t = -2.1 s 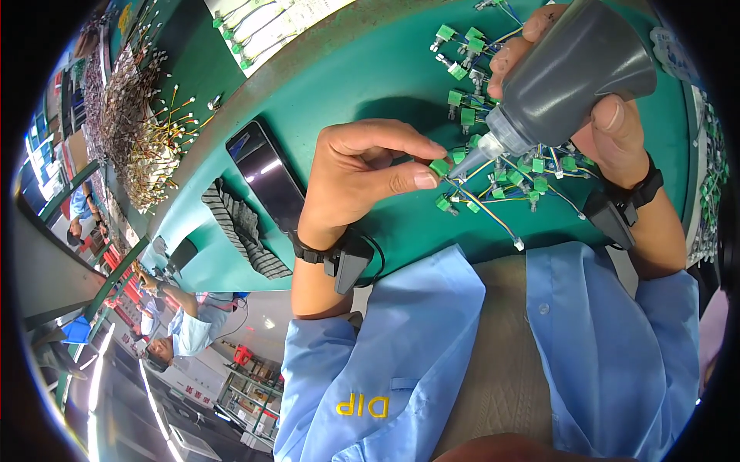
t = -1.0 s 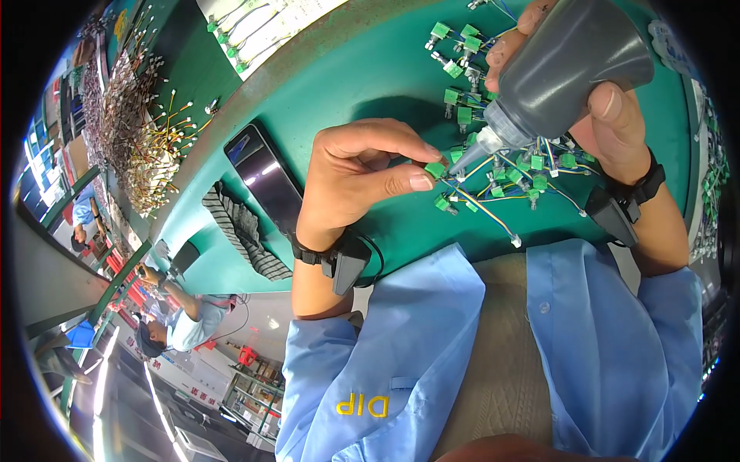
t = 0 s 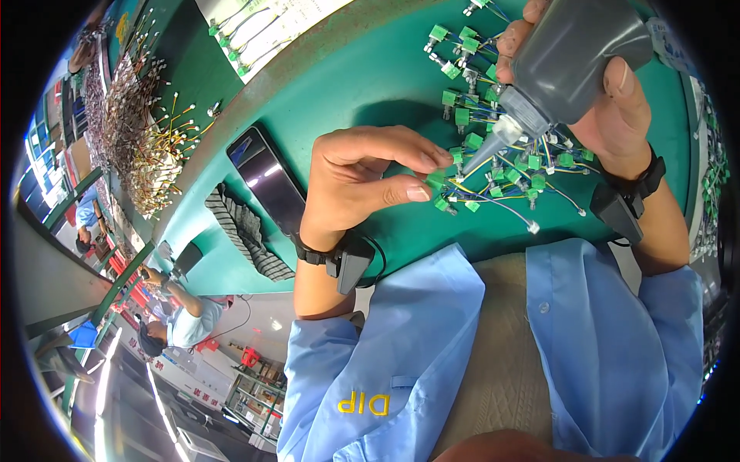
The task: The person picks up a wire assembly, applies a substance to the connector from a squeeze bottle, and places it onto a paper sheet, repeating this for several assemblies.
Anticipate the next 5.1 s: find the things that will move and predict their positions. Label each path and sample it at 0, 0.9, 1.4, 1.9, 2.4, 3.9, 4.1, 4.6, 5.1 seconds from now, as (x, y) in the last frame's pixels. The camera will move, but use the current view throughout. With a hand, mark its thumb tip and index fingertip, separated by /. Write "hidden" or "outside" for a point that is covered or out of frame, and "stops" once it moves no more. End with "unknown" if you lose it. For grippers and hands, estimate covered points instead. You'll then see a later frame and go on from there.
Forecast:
dark grey squeeze bottle: (571, 59) (555, 81) (555, 91) (555, 91) (556, 91) (583, 35) (581, 35) (587, 34) (571, 69)
wire assembly with green connector: (481, 199) (484, 203) (485, 204) (483, 205) (482, 207) (233, 18) stops
wire assembly with green connector: hidden hidden hidden hidden hidden (409, 190) (409, 190) (403, 238) (478, 196)
left hand: (425, 195)/(427, 170) (430, 193)/(434, 175) (428, 198)/(424, 185) (428, 195)/(422, 181) (431, 197)/(424, 184) (195, 39)/(191, 28) (321, 157)/(327, 124) (367, 228)/(370, 209) (438, 174)/(446, 142)
right hand: (613, 64)/(523, 12) (593, 106)/(504, 22) (620, 124)/(541, 46) (614, 112)/(531, 45) (625, 116)/(539, 52) (634, 34)/outside (632, 16)/outside unknown

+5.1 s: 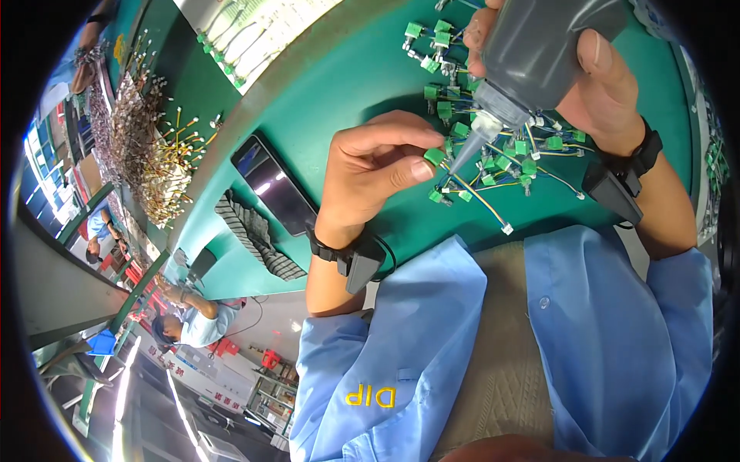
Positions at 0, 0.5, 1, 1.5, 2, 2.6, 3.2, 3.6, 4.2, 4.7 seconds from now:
dark grey squeeze bottle: (539, 52) (535, 57) (537, 54) (536, 56) (537, 54) (532, 54) (540, 50) (539, 64) (542, 78) (540, 75)
wire assembly with green connector: (467, 188) (466, 191) (466, 193) (466, 192) (466, 191) (466, 195) (485, 211) (476, 212) (483, 202) (482, 199)
right hand: (586, 38)/outside (562, 72)/(500, 20) (526, 118)/(512, 48) (569, 73)/(497, 11) (553, 99)/(530, 44) (559, 48)/(493, 5) (577, 30)/outside (548, 115)/(520, 53) (549, 98)/(549, 43) (557, 103)/(539, 38)

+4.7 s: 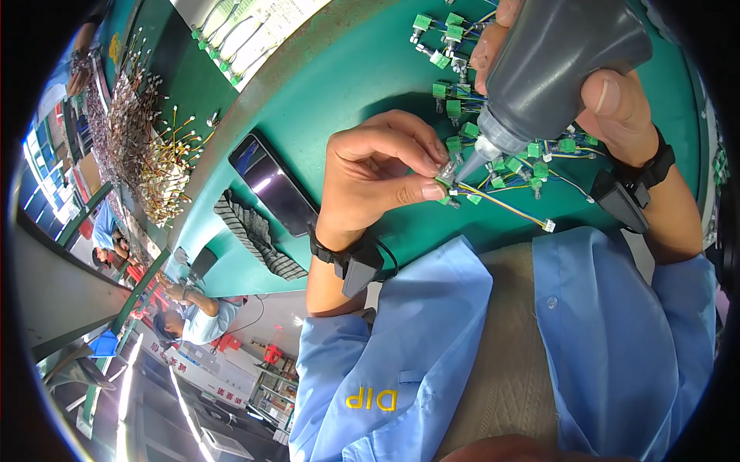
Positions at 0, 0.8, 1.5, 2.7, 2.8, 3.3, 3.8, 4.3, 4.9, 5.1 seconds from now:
dark grey squeeze bottle: (555, 72) (557, 69) (581, 6) (561, 2) (560, 3) (541, 2) (550, 7) (539, 16) (582, 5) outside
wire assembly with green connector: (493, 201) (494, 202) (143, 91) (210, 16) stops
left hand: (440, 194)/(428, 170) (441, 198)/(425, 175) (152, 128)/(150, 105) (121, 323)/(106, 292) (254, 347)/(250, 316) (415, 286)/(411, 274) (436, 273)/(434, 265) (462, 260)/(461, 254) (436, 293)/(436, 290) (426, 281)/(428, 277)
right hand: (573, 102)/(553, 32) (596, 89)/(505, 0) unknown

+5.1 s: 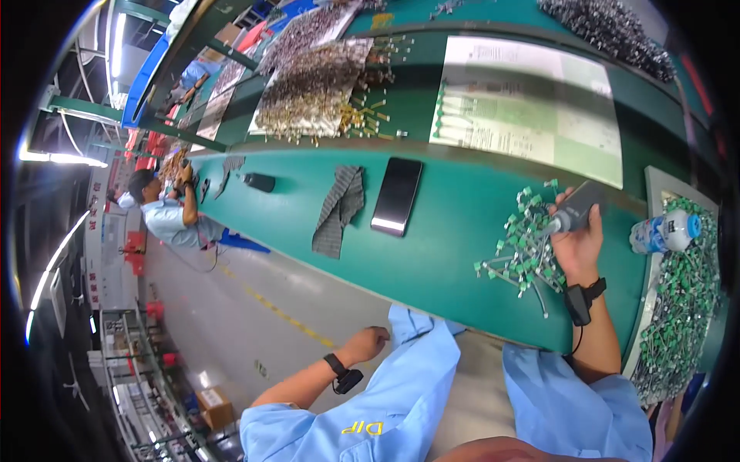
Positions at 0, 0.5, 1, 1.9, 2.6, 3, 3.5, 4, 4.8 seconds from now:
dark grey squeeze bottle: (578, 207) (580, 208) (576, 196) hidden (578, 199) (575, 202) (577, 201) (576, 201) (559, 203)
wire assembly with green connector: hidden (508, 247) (495, 220) (492, 230) (494, 235) (495, 235) (496, 236) (494, 240) (504, 247)
left hand: (381, 347)/(383, 346) (507, 247)/(520, 238) (481, 225)/(488, 210) (484, 224)/(488, 211) (486, 227)/(490, 208) (486, 230)/(490, 211) (484, 233)/(488, 215) (482, 233)/(487, 220) (484, 238)/(487, 226)

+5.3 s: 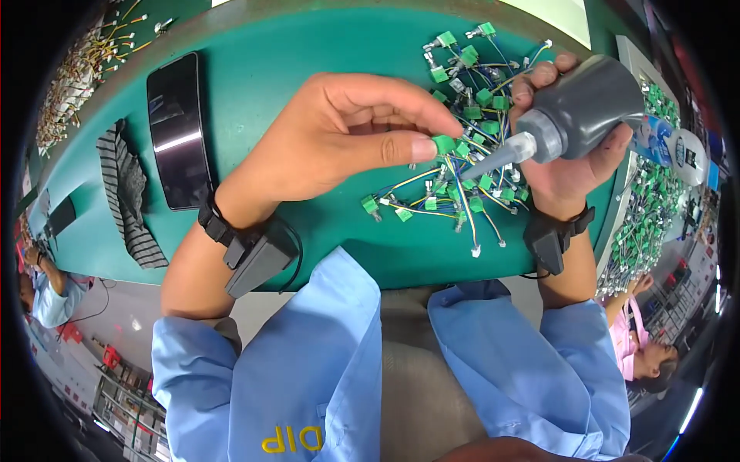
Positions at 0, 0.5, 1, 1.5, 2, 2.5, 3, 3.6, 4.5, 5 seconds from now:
wire assembly with green connector: (460, 191) (459, 196) (457, 196) (456, 195) (455, 194) (454, 194) (454, 193) (465, 195) (476, 196) hidden
left hand: (430, 149)/(452, 125) (431, 158)/(456, 135) (430, 156)/(454, 133) (429, 156)/(451, 134) (429, 155)/(450, 133) (424, 159)/(450, 138) (425, 159)/(448, 139) (424, 156)/(448, 139) (420, 164)/(442, 137) unknown
right hand: (646, 140)/(565, 58) (639, 135)/(568, 61) (635, 138)/(573, 61) (635, 144)/(572, 64) (631, 142)/(564, 62) (633, 140)/(582, 65) unknown

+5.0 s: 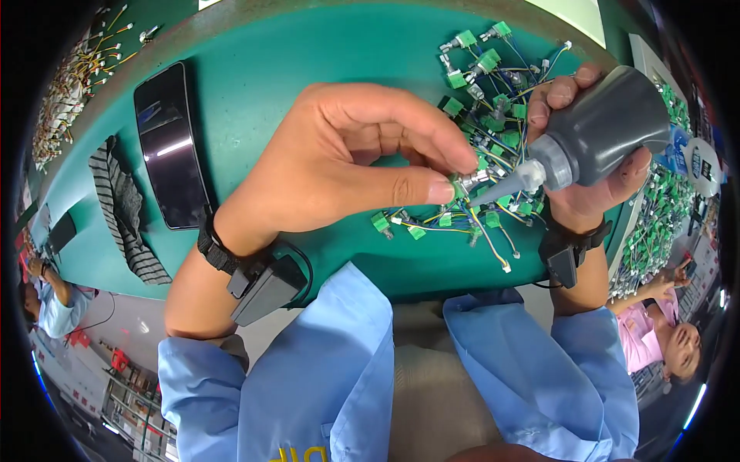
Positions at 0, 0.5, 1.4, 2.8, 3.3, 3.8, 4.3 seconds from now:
dark grey squeeze bottle: (600, 127) (600, 125) (600, 125) (614, 102) (607, 100) (603, 96) (628, 104)
right hand: (667, 173)/(591, 72) (662, 165)/(581, 68) (654, 161)/(583, 71) (656, 111)/(596, 54) (649, 105)/(589, 57) (647, 100)/(586, 47) (663, 117)/(625, 61)

